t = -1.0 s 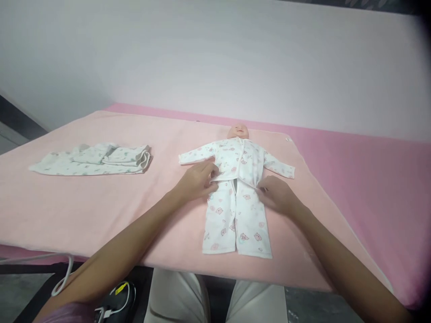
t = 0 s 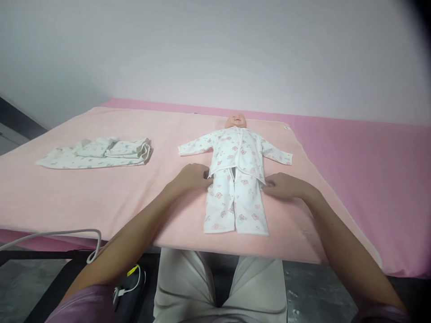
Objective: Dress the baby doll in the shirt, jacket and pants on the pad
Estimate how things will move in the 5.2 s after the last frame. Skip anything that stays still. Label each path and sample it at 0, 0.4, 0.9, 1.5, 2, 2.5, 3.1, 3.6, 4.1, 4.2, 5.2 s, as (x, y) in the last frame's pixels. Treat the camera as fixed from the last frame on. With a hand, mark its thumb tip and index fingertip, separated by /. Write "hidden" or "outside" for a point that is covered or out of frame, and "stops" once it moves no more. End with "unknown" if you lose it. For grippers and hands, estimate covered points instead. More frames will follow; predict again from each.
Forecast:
left hand: (212, 180)/(203, 181) (221, 146)/(219, 146) (233, 150)/(233, 150) (236, 149)/(236, 152) (238, 147)/(238, 150) (235, 150)/(235, 152) (235, 150)/(237, 152) (235, 149)/(235, 151) (237, 148)/(235, 150) (236, 148)/(235, 151) (238, 137)/(234, 139)
right hand: (260, 189)/(279, 187) (254, 158)/(258, 159) (239, 155)/(243, 154) (238, 146)/(242, 147) (241, 148)/(241, 149) (242, 151)/(242, 149) (239, 149)/(240, 148) (239, 149)/(240, 143) (239, 150)/(243, 146) (240, 146)/(244, 144) (242, 133)/(242, 130)

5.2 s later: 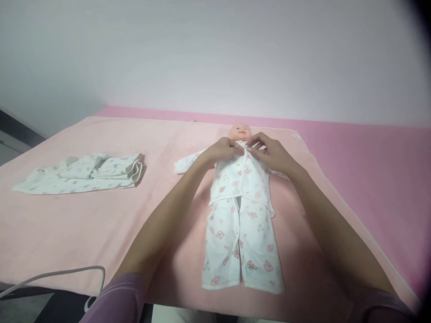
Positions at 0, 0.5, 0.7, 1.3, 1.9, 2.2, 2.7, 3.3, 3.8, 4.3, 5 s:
left hand: (244, 156)/(239, 157) (246, 153)/(242, 156) (245, 155)/(241, 156) (250, 152)/(232, 158) (239, 147)/(238, 143) (240, 141)/(241, 142) (241, 140)/(244, 142) (242, 139)/(242, 142) stops
right hand: (249, 151)/(248, 148) (250, 153)/(249, 151) (249, 154)/(244, 153) (246, 154)/(247, 153) (249, 147)/(246, 142) (248, 143)/(249, 142) (244, 140)/(247, 140) stops

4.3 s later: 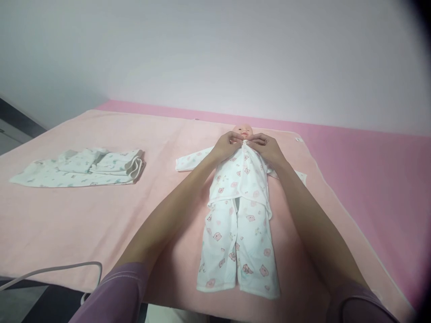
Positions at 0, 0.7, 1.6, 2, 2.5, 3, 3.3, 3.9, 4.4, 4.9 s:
left hand: (240, 145)/(242, 140) (242, 143)/(242, 141) (244, 145)/(236, 145) (239, 147)/(236, 147) (218, 164)/(223, 154) (187, 167)/(186, 160) (178, 160)/(178, 159) (172, 158)/(172, 153) (178, 160)/(176, 156) (171, 159)/(170, 152)
right hand: (244, 143)/(247, 141) (243, 142)/(250, 142) (244, 142)/(252, 144) (249, 143)/(253, 145) (263, 166)/(258, 155) (292, 178)/(292, 171) (301, 178)/(301, 177) (312, 174)/(319, 171) (304, 177)/(308, 175) (303, 178)/(306, 176)

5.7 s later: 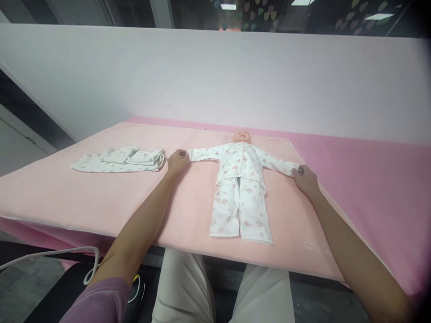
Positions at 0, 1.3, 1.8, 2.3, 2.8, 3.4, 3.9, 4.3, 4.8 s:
left hand: (188, 155)/(187, 154) (205, 158)/(200, 151) (228, 165)/(224, 181) (234, 169)/(237, 174) (236, 170)/(240, 176) (234, 181)/(238, 181) (225, 189)/(227, 192) (231, 187)/(236, 197) (230, 204)/(235, 218)
right hand: (293, 170)/(296, 171) (284, 167)/(288, 156) (263, 181)/(259, 180) (259, 178)/(249, 174) (261, 169)/(246, 171) (254, 182)/(250, 186) (254, 200)/(269, 205) (254, 200)/(254, 205) (234, 240)/(238, 230)

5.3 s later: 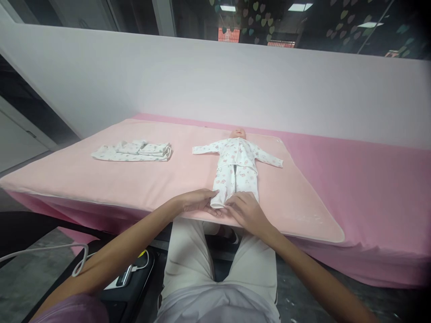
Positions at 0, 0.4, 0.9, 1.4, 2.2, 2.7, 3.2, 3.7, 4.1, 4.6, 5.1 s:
left hand: (223, 191)/(226, 206) (218, 201)/(217, 212) (218, 205)/(214, 219) (230, 211)/(227, 209) (220, 212)/(225, 208) (220, 210)/(218, 209) (219, 207)/(218, 210) (216, 208)/(218, 211) (219, 208)/(226, 199) (237, 192)/(238, 173) (236, 188)/(237, 176)
right hand: (228, 205)/(227, 208) (235, 208)/(233, 209) (250, 214)/(251, 208) (257, 207)/(262, 210) (254, 215)/(257, 211) (248, 214)/(246, 211) (250, 210)/(249, 213) (254, 213)/(251, 216) (249, 215)/(243, 196) (238, 189)/(237, 172) (240, 187)/(238, 174)

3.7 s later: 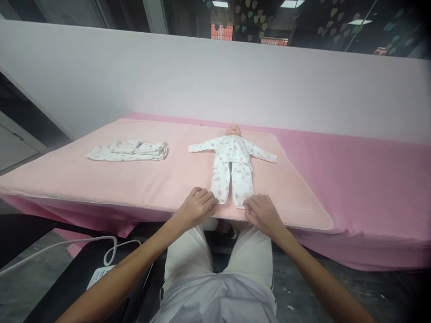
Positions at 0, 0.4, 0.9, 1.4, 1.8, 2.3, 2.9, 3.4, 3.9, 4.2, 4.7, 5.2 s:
left hand: (213, 203)/(215, 205) (215, 203)/(222, 193) (233, 188)/(233, 169) (232, 183)/(233, 172) (229, 147)/(227, 150) (235, 147)/(225, 149) (233, 148)/(231, 150) stops
right hand: (250, 206)/(246, 209) (245, 208)/(238, 190) (234, 184)/(233, 168) (235, 182)/(233, 170) (237, 148)/(241, 150) (232, 148)/(238, 150) (234, 148)/(237, 151) stops

